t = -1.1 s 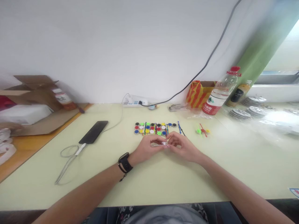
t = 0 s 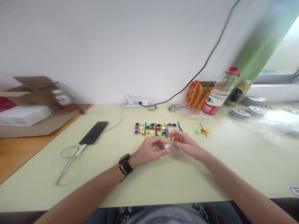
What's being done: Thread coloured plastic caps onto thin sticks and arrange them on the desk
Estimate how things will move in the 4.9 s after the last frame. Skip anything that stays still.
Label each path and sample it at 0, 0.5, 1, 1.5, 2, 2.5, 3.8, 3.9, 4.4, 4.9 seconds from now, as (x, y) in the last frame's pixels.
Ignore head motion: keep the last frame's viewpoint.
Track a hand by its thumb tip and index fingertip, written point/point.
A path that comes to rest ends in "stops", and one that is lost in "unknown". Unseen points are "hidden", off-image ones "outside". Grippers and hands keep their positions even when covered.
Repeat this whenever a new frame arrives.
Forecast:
white plastic stick and cap assembly: (167, 146) (165, 142) stops
left hand: (169, 151)/(169, 148) (165, 142)/(164, 139) (165, 142)/(164, 139) (165, 143)/(164, 140) (164, 141)/(162, 138) (164, 141)/(162, 139) stops
right hand: (171, 142)/(170, 139) (172, 139)/(167, 134) (177, 132)/(186, 150) (167, 143)/(168, 141) (170, 141)/(167, 129) (172, 139)/(168, 144) (169, 140)/(171, 140) (168, 142)/(167, 138) (171, 142)/(170, 125) (168, 144)/(170, 142)

